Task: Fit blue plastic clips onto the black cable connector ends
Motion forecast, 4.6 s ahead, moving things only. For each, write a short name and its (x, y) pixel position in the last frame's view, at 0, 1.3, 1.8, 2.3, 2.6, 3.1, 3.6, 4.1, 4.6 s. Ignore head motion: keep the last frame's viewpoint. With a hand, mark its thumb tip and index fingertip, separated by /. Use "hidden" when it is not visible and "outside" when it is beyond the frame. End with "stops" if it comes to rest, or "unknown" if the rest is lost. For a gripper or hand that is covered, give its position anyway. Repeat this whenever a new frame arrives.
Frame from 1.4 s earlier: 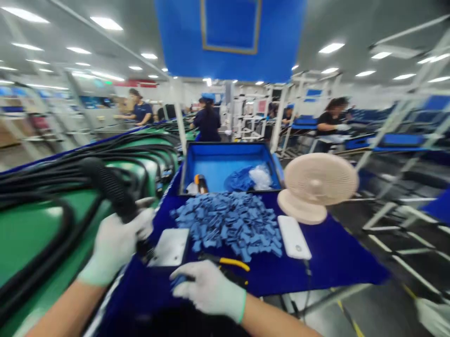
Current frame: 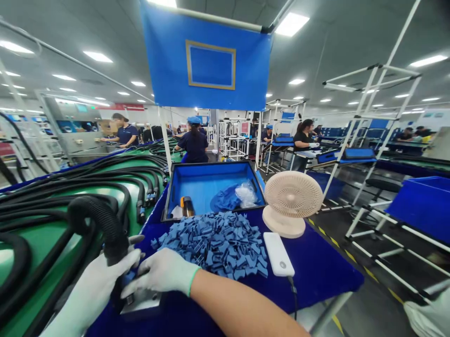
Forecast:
yellow-handled pliers: (210, 302) (210, 302) (210, 302) (210, 302) (210, 302) (196, 300) outside (144, 335) (156, 334)

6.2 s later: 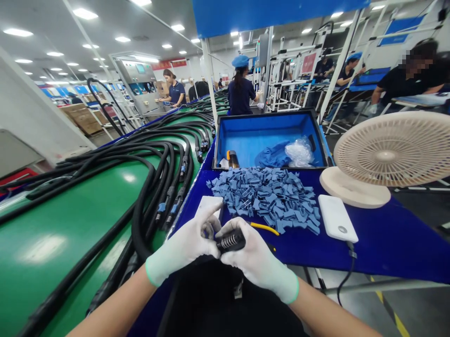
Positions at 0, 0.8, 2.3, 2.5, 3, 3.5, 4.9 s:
black corrugated hose with connector: (142, 247) (140, 184) (163, 167) (60, 232) (91, 267) (91, 267) hidden
black corrugated hose with connector: hidden hidden hidden hidden (81, 273) (24, 289) hidden
yellow-handled pliers: (262, 233) (262, 233) (262, 233) (262, 233) (262, 233) (262, 233) (233, 224)
blue plastic clip: hidden hidden (189, 202) (76, 299) outside outside hidden
left hand: (219, 248)/(224, 206) (182, 196)/(182, 191) (186, 183)/(186, 183) (102, 245)/(104, 238) (79, 283)/(77, 271) (57, 249)/(73, 245) unknown
right hand: (227, 261)/(225, 237) (250, 206)/(247, 207) (193, 210)/(202, 213) (197, 212)/(199, 215) (199, 212)/(199, 213) (147, 301)/(143, 284) (241, 242)/(241, 235)

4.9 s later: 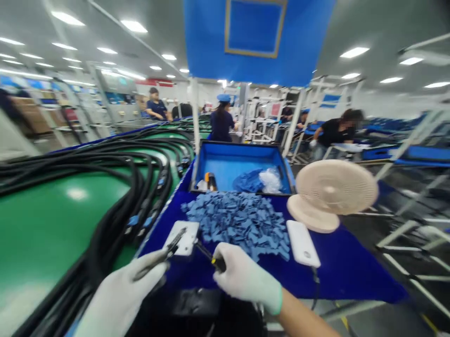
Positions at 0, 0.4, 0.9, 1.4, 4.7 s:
black corrugated hose with connector: hidden (95, 264) (94, 268) (88, 261) (143, 190)
yellow-handled pliers: (210, 256) (192, 272) (194, 273) (195, 267) (218, 259)
right hand: (216, 278)/(216, 270) (179, 310)/(164, 284) (195, 300)/(180, 287) (201, 281)/(194, 262) (235, 235)/(230, 234)

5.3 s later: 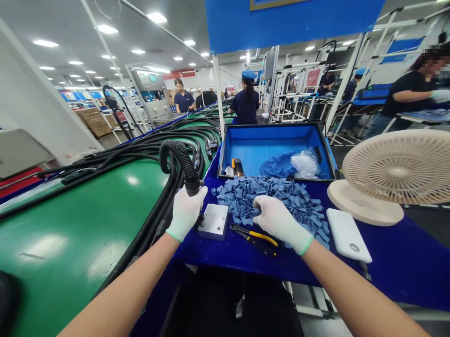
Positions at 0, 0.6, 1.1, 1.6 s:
black corrugated hose with connector: (188, 171) (188, 171) (190, 172) (52, 300)
blue plastic clip: (256, 206) (211, 206) (201, 209) outside
left hand: (208, 189)/(204, 185) (206, 189)/(205, 186) (208, 190)/(207, 185) (72, 294)/(76, 276)
right hand: (260, 218)/(256, 212) (210, 217)/(213, 217) (198, 218)/(210, 219) (180, 309)/(191, 300)

